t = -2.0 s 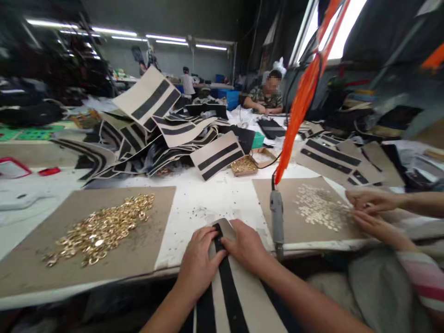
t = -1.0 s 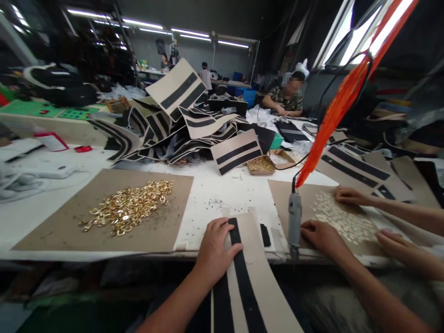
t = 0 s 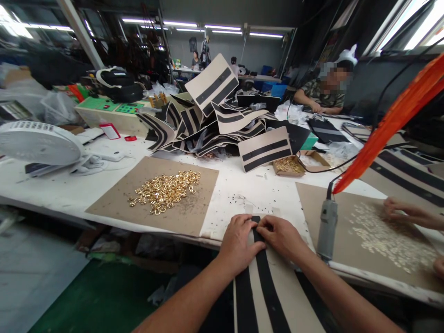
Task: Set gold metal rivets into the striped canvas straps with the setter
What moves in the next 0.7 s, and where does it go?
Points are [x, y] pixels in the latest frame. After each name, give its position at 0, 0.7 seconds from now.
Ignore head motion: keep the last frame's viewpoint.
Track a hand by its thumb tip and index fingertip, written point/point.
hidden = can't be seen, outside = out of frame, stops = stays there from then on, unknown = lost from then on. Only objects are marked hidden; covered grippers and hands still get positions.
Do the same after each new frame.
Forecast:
right hand: [261, 228]/[261, 232] [321, 234]/[340, 226]

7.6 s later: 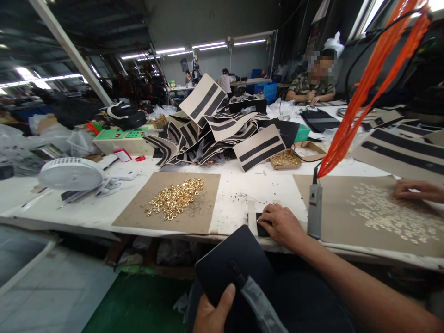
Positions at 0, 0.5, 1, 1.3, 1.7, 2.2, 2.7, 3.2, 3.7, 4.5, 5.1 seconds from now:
beige canvas panel with black stripes: hidden [226, 261] [269, 292] [274, 288] [267, 264] [266, 257] [268, 262] [266, 252] [266, 241] [269, 241] [271, 239]
right hand: [261, 220]/[260, 224] [233, 304]/[230, 249] [270, 246]/[259, 244] [269, 250]/[266, 249] [266, 219]/[268, 224] [266, 219]/[268, 220] [266, 218]/[267, 218] [266, 218]/[266, 219] [267, 218]/[266, 220] [265, 214]/[267, 211] [364, 217]/[361, 213]

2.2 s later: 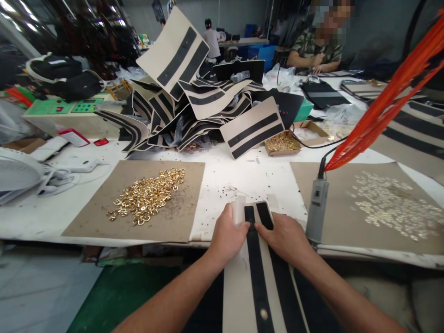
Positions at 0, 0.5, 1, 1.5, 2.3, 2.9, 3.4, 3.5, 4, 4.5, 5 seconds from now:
beige canvas panel with black stripes: [258, 273] [261, 280] [258, 267] [259, 254] [262, 254] [264, 249] [260, 262] [258, 267] [258, 277] [259, 281] [259, 282]
left hand: [246, 222]/[243, 211] [249, 228]/[247, 205] [253, 232]/[251, 218] [250, 226]/[251, 215] [250, 223]/[253, 216] [253, 223]/[252, 215] [251, 226]/[253, 218] [250, 227]/[253, 219] [252, 233]/[252, 223] stops
right hand: [258, 222]/[260, 222] [259, 222]/[260, 219] [259, 221]/[258, 222] [259, 221]/[259, 223] [258, 218]/[260, 212] [370, 218]/[365, 212] [352, 220]/[347, 221] [346, 218]/[343, 221] [324, 218]/[319, 219] [253, 222]/[251, 226] [252, 219]/[252, 223]

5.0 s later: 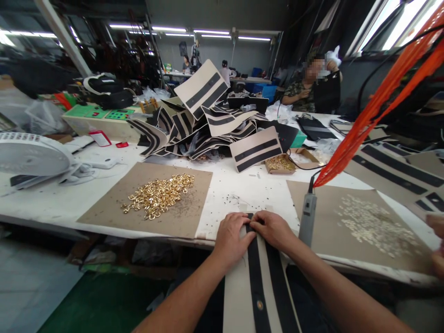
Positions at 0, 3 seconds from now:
beige canvas panel with black stripes: [257, 277] [255, 250]
left hand: [252, 235]/[252, 223] [258, 244]/[254, 228]

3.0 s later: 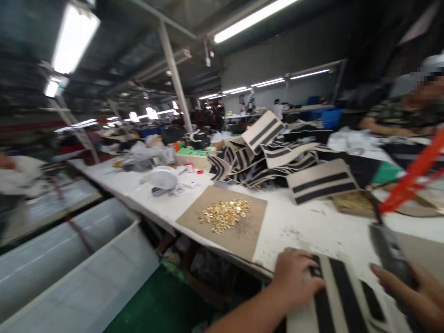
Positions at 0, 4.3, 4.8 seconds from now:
beige canvas panel with black stripes: [321, 181] hidden [282, 323]

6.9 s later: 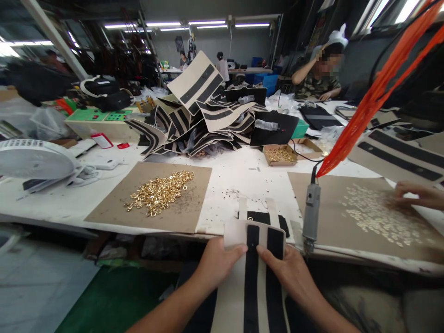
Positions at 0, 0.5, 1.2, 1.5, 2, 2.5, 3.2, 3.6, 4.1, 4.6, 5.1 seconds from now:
beige canvas panel with black stripes: [251, 282] [255, 269] [255, 264] [254, 267] [258, 240] [259, 240] [257, 244] [256, 260] [255, 266] stops
left hand: [247, 245]/[247, 240] [248, 220]/[247, 215] [246, 219]/[245, 214] [247, 220]/[244, 196] [251, 223]/[251, 213] [252, 223]/[250, 213] [252, 224]/[251, 214] [253, 230]/[251, 217] [254, 234]/[250, 219] stops
right hand: [258, 246]/[255, 245] [257, 217]/[258, 221] [256, 217]/[258, 218] [256, 217]/[258, 217] [285, 213]/[283, 204] [362, 221]/[356, 216] [343, 218]/[340, 219] [333, 218]/[333, 222] [269, 215]/[269, 222] [252, 218]/[253, 223] [290, 214]/[297, 209]

